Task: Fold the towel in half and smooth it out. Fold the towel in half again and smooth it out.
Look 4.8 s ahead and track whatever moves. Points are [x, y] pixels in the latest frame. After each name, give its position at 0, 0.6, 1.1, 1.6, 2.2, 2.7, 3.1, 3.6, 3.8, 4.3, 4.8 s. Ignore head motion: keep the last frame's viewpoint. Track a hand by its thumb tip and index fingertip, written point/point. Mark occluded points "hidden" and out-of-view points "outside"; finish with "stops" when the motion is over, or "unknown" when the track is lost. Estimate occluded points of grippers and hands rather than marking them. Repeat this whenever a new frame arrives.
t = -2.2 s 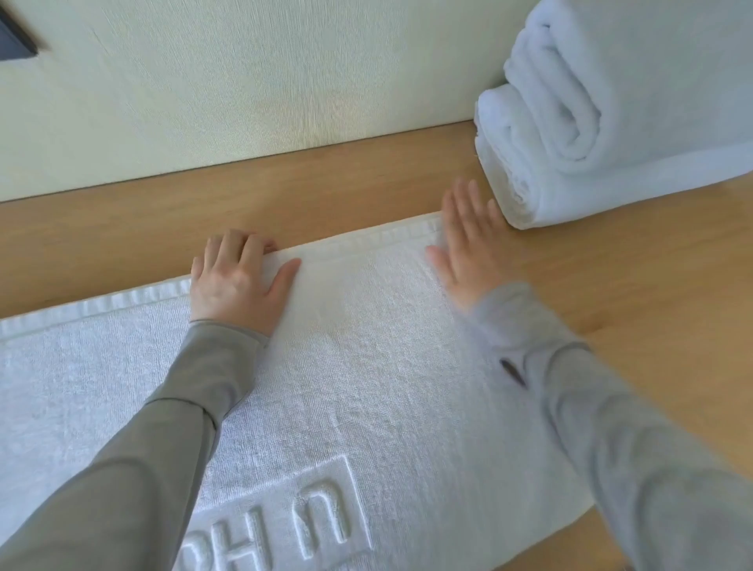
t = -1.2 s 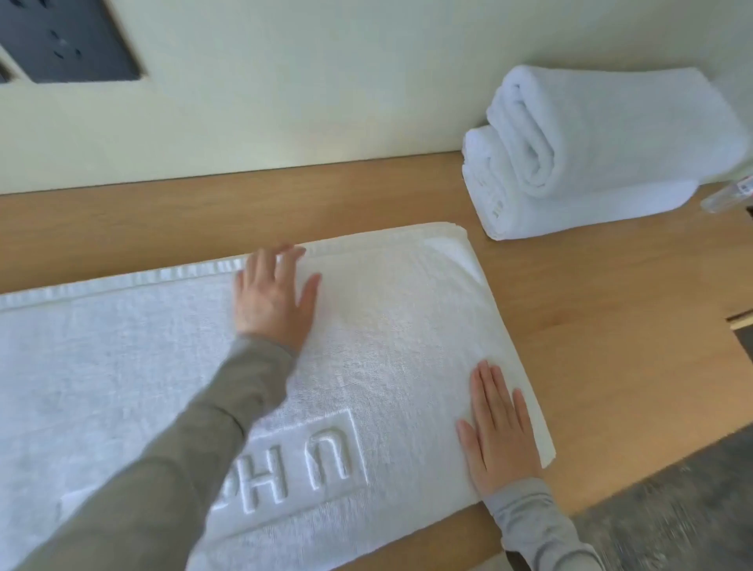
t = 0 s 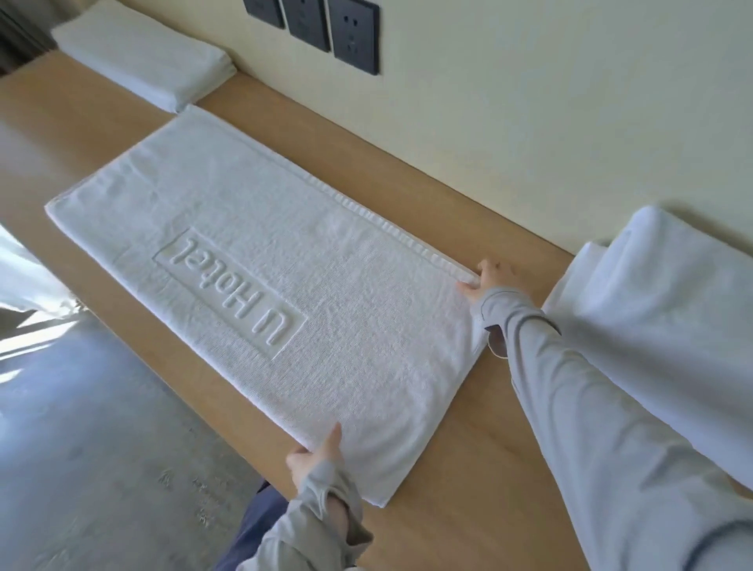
white hotel towel: [271, 288] [264, 281] [196, 224] [115, 168] [156, 194] [167, 187] [153, 173] [156, 175] [172, 175] [161, 170] [172, 199]
left hand: [337, 425]/[319, 448] [367, 438]/[312, 392] [208, 362]/[198, 341] [0, 193]/[13, 210] [51, 198]/[48, 180] [75, 170]/[84, 188] [57, 173]/[64, 188] [78, 192]/[67, 197] [79, 199]/[73, 204] [69, 175]/[77, 179] [99, 178]/[87, 163]
right hand: [460, 279]/[483, 270] [484, 271]/[473, 251] [372, 162]/[357, 131] [194, 50]/[199, 50] [198, 105]/[195, 92] [164, 137]/[170, 124] [160, 117]/[165, 105] [169, 100]/[169, 92] [109, 173]/[108, 159] [127, 169]/[133, 147] [254, 144]/[274, 123]

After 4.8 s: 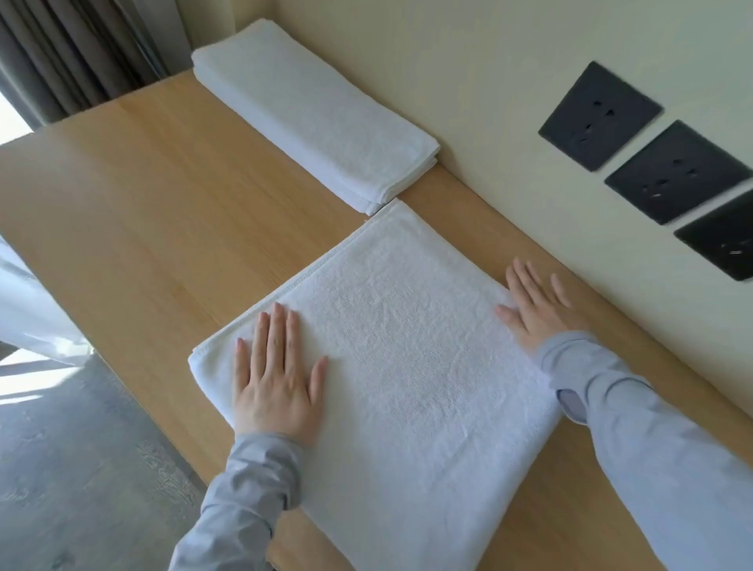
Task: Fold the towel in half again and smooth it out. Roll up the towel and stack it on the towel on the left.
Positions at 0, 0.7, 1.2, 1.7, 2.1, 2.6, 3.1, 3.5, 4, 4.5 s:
white hotel towel: [394, 377] [390, 383] [389, 386] [524, 492] [532, 496] [527, 495] [535, 502] [591, 533] [560, 466] [564, 453]
left hand: [321, 357]/[282, 308] [422, 467]/[367, 417] [299, 424]/[288, 444] [441, 363]/[414, 354] [498, 480]/[507, 414] outside/[420, 492] [395, 546]/[435, 495] [522, 438]/[481, 407] [490, 321]/[465, 337] [473, 316]/[462, 340]
right hand: [501, 302]/[513, 266] [541, 340]/[542, 311] [464, 285]/[487, 278] [653, 535]/[663, 554] [540, 535]/[585, 498] outside outside outside/[667, 549] [671, 468]/[680, 480] [676, 462]/[676, 449]

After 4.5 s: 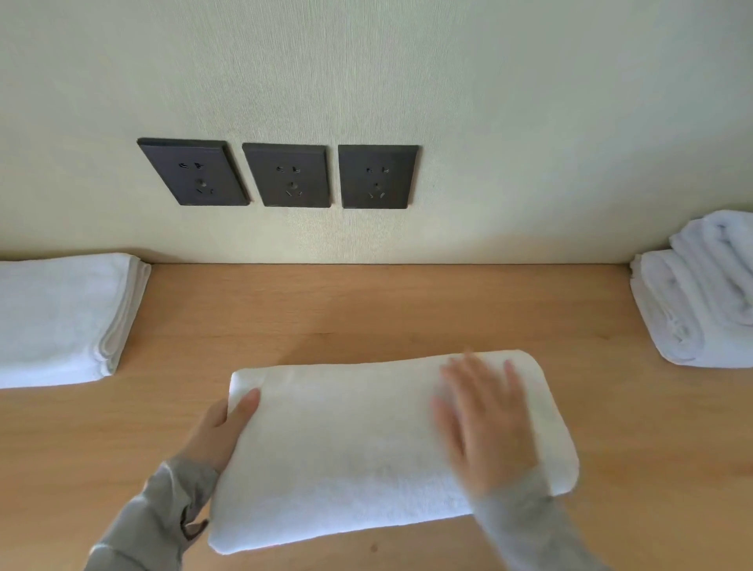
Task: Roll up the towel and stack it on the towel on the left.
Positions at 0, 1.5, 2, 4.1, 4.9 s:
white hotel towel: [388, 445] [382, 455] [383, 463] [387, 540] outside
left hand: [258, 390]/[270, 415] [271, 439]/[241, 387] [321, 442]/[290, 384] [282, 564]/outside unknown
right hand: [441, 393]/[449, 369] [438, 428]/[485, 372] [455, 428]/[485, 370] unknown

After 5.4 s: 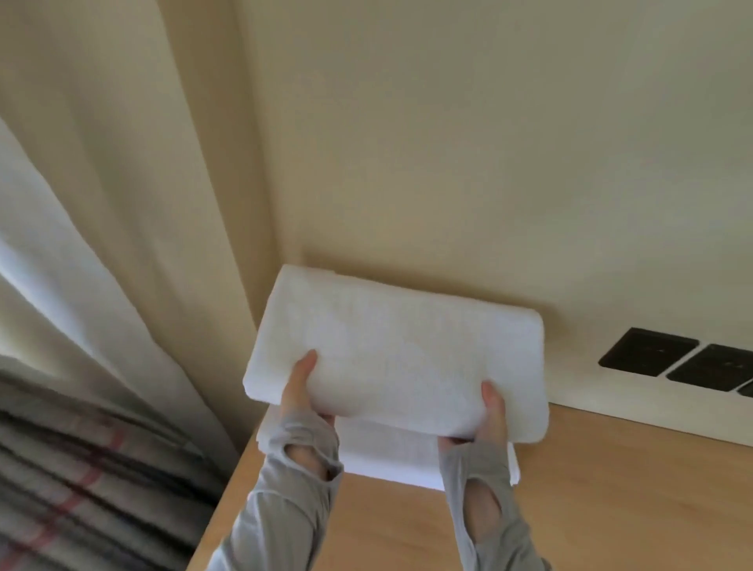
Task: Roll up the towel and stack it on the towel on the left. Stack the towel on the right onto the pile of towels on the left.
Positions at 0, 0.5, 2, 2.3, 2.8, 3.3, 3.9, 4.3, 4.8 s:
white hotel towel: [400, 353] [387, 400] [388, 402] [386, 401] [387, 400] [404, 392] stops
left hand: [319, 351]/[309, 359] [292, 391]/[275, 405] [386, 384]/[379, 347] [351, 378]/[345, 341] [353, 373]/[346, 337] [406, 361]/[394, 325] outside unknown

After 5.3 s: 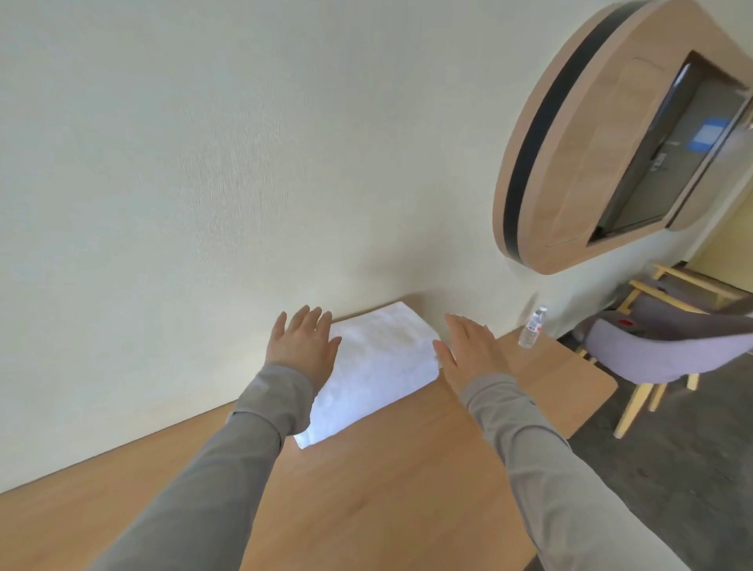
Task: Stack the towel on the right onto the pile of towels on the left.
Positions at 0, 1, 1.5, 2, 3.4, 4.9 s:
folded white towel: [367, 359] [369, 344] [367, 334] [300, 325] hidden hidden
left hand: [336, 331]/[327, 303] [330, 357]/[326, 383] [325, 348]/[319, 366] [241, 357]/[237, 372] unknown
right hand: [438, 339]/[448, 313] [408, 327]/[410, 346] [402, 316]/[403, 320] [345, 297]/[343, 299] unknown

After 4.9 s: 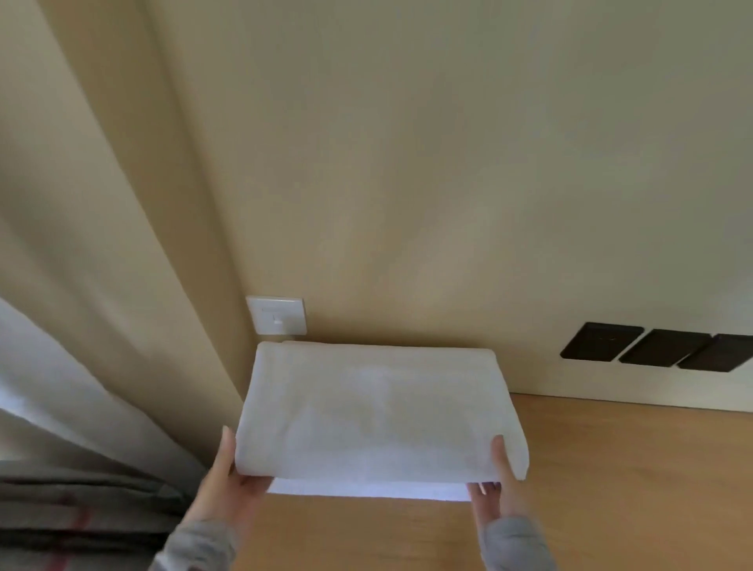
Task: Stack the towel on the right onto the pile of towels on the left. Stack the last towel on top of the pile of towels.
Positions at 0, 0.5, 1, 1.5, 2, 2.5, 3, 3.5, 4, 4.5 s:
folded white towel: [380, 412] [374, 400] [370, 397] [372, 395] [371, 395] [369, 400] [385, 417] [385, 417] hidden hidden
left hand: [236, 427]/[258, 437] [288, 360]/[280, 376] [277, 352]/[263, 371] [279, 350]/[265, 327] [360, 388]/[358, 346] [333, 385]/[316, 338] [398, 386]/[384, 336] outside unknown
right hand: [490, 434]/[488, 433] [478, 368]/[492, 388] [473, 369]/[483, 384] [487, 358]/[505, 359] [415, 387]/[432, 351] [447, 392]/[464, 360] [464, 374]/[478, 333] outside unknown

